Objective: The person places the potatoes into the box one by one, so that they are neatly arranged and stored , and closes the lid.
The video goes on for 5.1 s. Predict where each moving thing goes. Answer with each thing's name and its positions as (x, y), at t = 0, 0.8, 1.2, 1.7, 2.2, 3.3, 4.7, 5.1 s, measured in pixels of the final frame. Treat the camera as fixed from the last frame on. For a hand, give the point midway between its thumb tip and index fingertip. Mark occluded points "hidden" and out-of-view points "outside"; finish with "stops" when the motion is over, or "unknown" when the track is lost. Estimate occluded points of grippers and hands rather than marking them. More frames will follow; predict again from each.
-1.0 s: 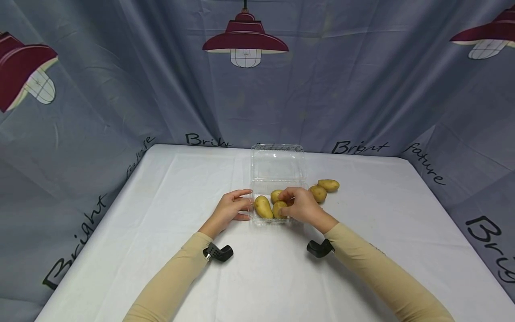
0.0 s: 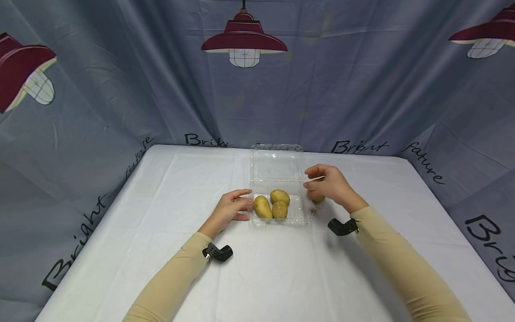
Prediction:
right hand: (310, 180) (333, 169) (335, 169) (332, 173) (332, 176) (330, 183) (333, 184) (323, 182)

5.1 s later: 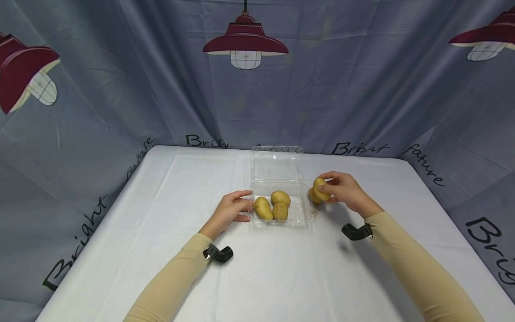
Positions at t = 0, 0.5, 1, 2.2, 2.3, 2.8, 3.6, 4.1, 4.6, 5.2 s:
oblong potato: (321, 189) (309, 186) (300, 187) (291, 197) (291, 197) (294, 203) (294, 204) (296, 202) stops
right hand: (323, 184) (310, 181) (301, 182) (293, 192) (293, 192) (294, 192) (296, 192) (297, 189) (306, 180) (332, 179)

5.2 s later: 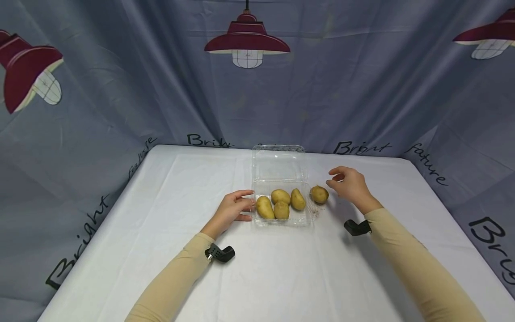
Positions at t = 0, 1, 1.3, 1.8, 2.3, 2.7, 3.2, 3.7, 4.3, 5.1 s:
round brownish potato: (319, 194) (319, 194) (319, 194) (319, 195) (319, 194) (319, 194) (320, 195) (322, 189) (317, 185) (308, 191)
right hand: (334, 178) (334, 185) (329, 185) (320, 186) (319, 188) (320, 189) (322, 189) (325, 184) (320, 179) (310, 187)

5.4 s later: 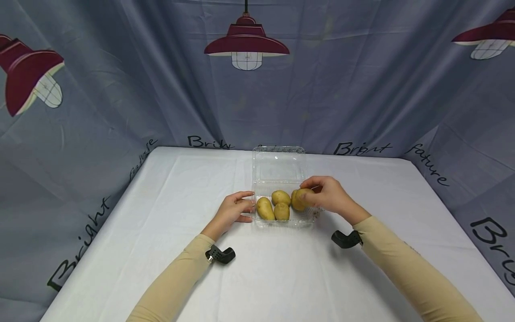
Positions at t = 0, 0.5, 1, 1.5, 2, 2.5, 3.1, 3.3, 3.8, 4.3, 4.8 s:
round brownish potato: (304, 198) (302, 203) (301, 205) (297, 208) (297, 212) stops
left hand: (259, 198) (260, 198) (260, 198) (260, 198) (260, 198) (260, 198) (260, 198) (260, 198) (259, 198) (258, 196) (249, 182)
right hand: (307, 193) (304, 199) (302, 202) (299, 205) (300, 202) (303, 206) (301, 207) (302, 205) (313, 192) (326, 181) (324, 174)

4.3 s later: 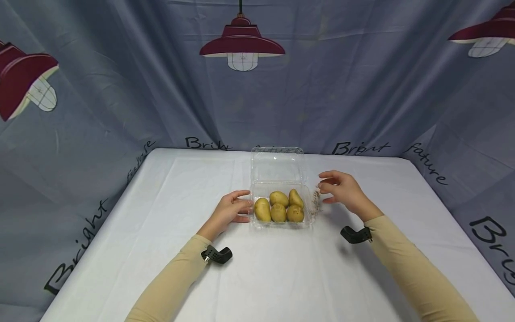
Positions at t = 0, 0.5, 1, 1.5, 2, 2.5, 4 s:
left hand: (256, 197) (247, 183) (247, 163) (248, 156) (247, 153) (247, 150) (254, 167)
right hand: (324, 181) (322, 174) (318, 167) (314, 165) (314, 162) (314, 159) (318, 170)

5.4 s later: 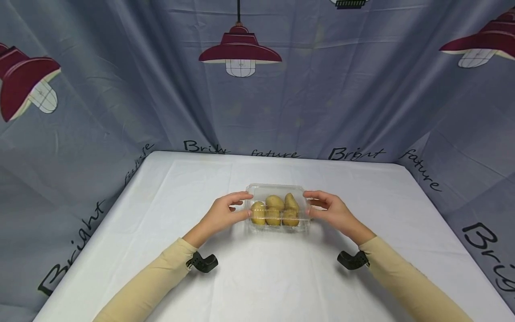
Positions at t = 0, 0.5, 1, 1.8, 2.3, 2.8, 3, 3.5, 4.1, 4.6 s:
right hand: (310, 204) (308, 211) (308, 212) (307, 214) (307, 214) (307, 215) (307, 215) (307, 209) (309, 210) (313, 213)

